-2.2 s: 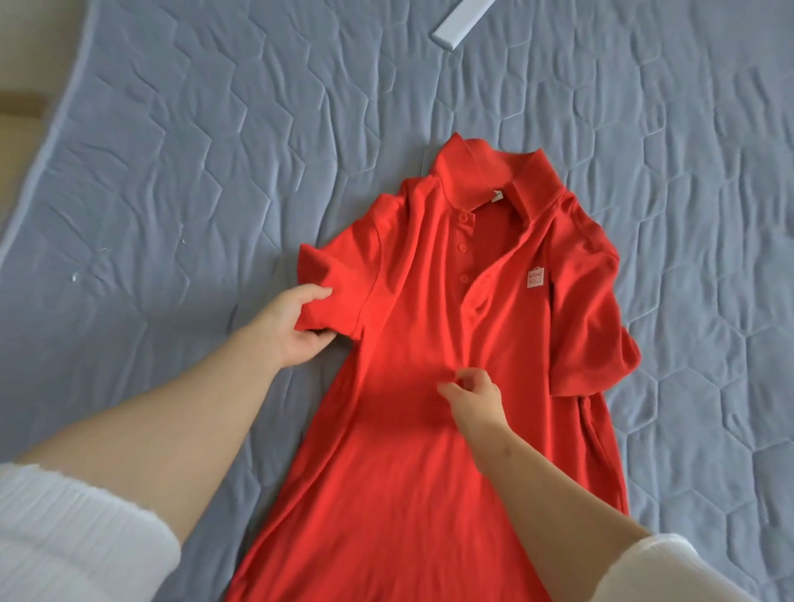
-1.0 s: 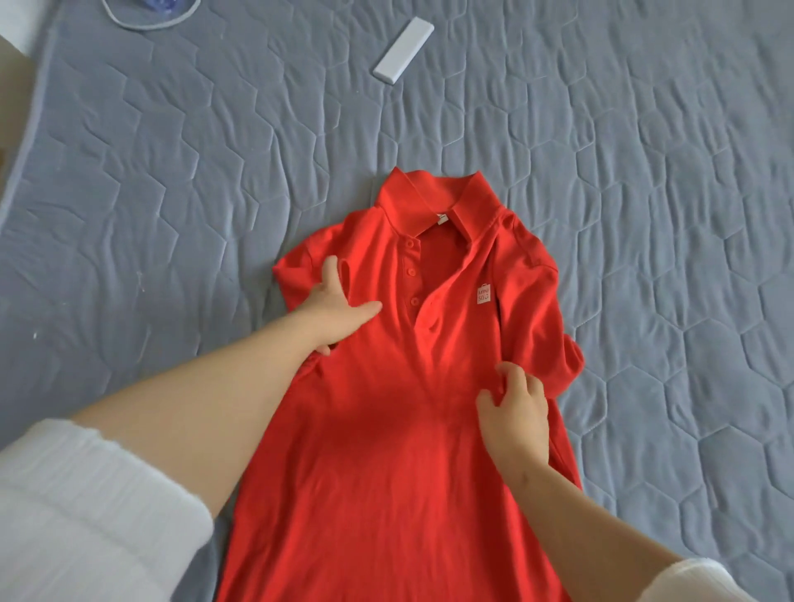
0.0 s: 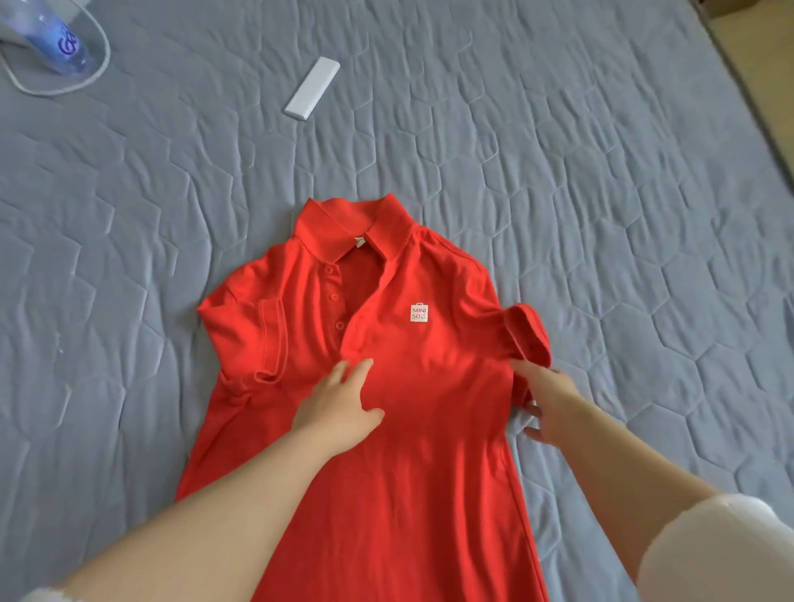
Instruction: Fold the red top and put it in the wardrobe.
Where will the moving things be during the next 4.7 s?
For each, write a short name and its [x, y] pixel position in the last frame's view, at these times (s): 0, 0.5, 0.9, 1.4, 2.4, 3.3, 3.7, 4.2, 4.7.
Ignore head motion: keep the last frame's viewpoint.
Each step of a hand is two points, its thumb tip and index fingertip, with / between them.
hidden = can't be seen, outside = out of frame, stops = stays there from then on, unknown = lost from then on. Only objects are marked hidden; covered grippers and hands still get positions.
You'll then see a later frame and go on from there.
red polo shirt: [372, 428] [367, 434] [371, 429] [363, 431] [383, 459] [273, 467] [273, 467] [255, 474] [265, 478]
left hand: [381, 406]/[369, 351] [381, 430]/[376, 374] [381, 426]/[377, 374] [362, 361]/[351, 350] [462, 364]/[446, 370] [200, 428]/[186, 411] outside outside outside
right hand: [506, 367]/[512, 374] [575, 343]/[560, 346] [542, 350]/[543, 342] [453, 389]/[454, 332] [497, 525]/[480, 486] outside/[229, 580] outside outside outside

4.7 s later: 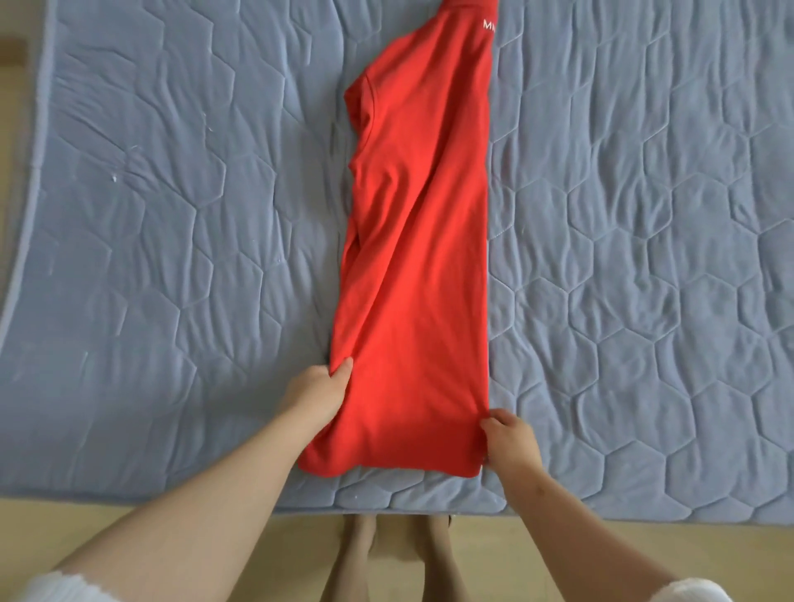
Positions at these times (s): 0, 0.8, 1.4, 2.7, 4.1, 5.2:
red polo shirt: [416, 254] [416, 252] [417, 266] [450, 256] [421, 337] [416, 348]
left hand: [348, 356]/[341, 385] [356, 256]/[330, 263] [352, 410]/[339, 406] [255, 49]/[342, 116] [374, 409]/[346, 383] [351, 365]/[343, 361]
right hand: [487, 427]/[473, 433] [491, 409]/[484, 419] [474, 424]/[478, 426] [650, 123]/[583, 146] [469, 420]/[473, 409] [481, 356]/[481, 360]

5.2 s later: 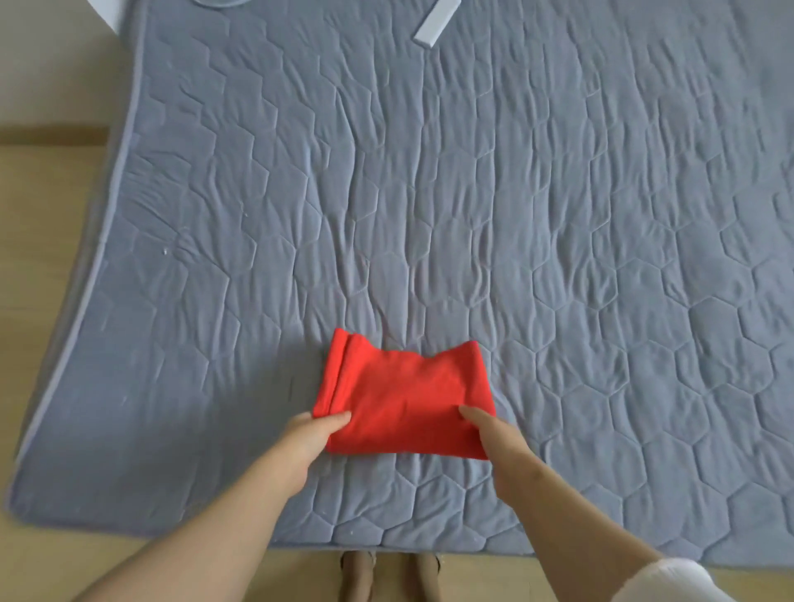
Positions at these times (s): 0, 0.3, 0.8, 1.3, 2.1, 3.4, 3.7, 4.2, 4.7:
red polo shirt: [406, 400] [405, 440] [400, 438] [266, 212] hidden hidden hidden hidden hidden
left hand: [353, 413]/[346, 410] [364, 451]/[340, 451] [374, 420]/[365, 422] [62, 101]/[117, 162] unknown
right hand: [458, 408]/[459, 410] [452, 451]/[460, 463] [437, 416]/[450, 435] [356, 100]/[377, 138] unknown

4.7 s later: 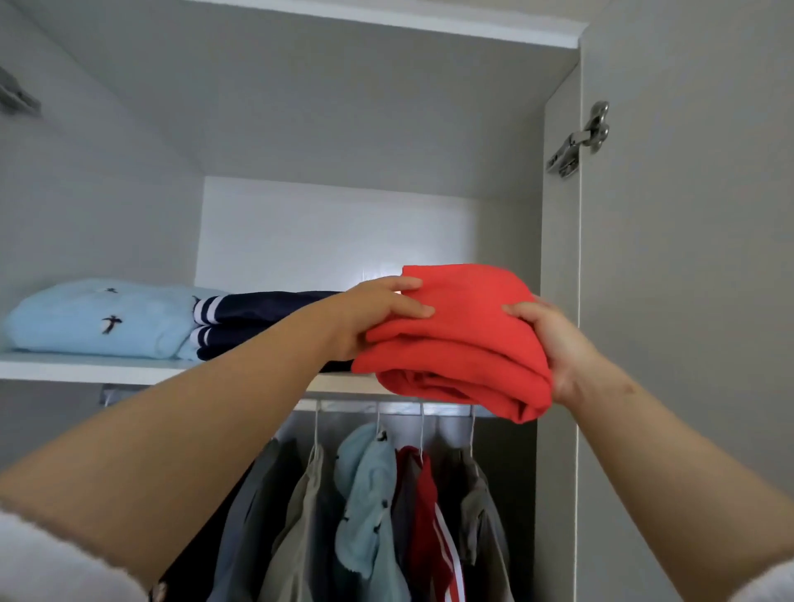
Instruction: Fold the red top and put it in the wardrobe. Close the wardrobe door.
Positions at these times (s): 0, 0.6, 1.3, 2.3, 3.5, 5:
red polo shirt: [462, 338] [446, 360] [420, 356] [433, 366] [422, 356] [422, 356]
left hand: [432, 312]/[430, 284] [381, 294]/[403, 287] [374, 324]/[381, 320] [409, 340]/[401, 344] [334, 331]/[344, 338] unknown
right hand: [496, 309]/[501, 297] [436, 331]/[448, 315] [405, 345]/[409, 329] [423, 341]/[424, 342] [390, 351]/[389, 344] unknown

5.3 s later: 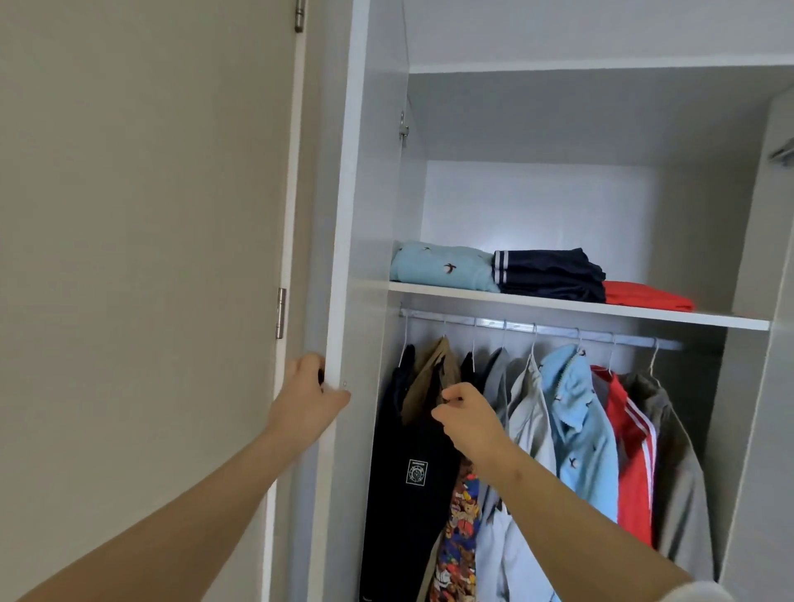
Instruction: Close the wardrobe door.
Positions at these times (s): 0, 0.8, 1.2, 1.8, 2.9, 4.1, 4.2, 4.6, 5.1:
white wardrobe door with black knob: [360, 325] [454, 315] [439, 314] [430, 318] [428, 324] stops
white wardrobe door with black knob: [767, 472] [767, 472] [767, 472] [767, 472] outside [686, 324] [658, 316] [609, 304] [638, 314]
left hand: [344, 387]/[331, 379] [559, 410]/[527, 355] [550, 378]/[537, 337] [546, 376]/[531, 339] outside [556, 356]/[554, 319] [562, 363]/[550, 313] [553, 386]/[537, 331] [547, 373]/[545, 321]
right hand: [433, 405]/[436, 393] [590, 418]/[583, 406] [595, 400]/[587, 391] [593, 384]/[588, 375] outside [592, 366]/[594, 377] [581, 360]/[584, 373] [565, 351]/[567, 361] [560, 363]/[562, 350]

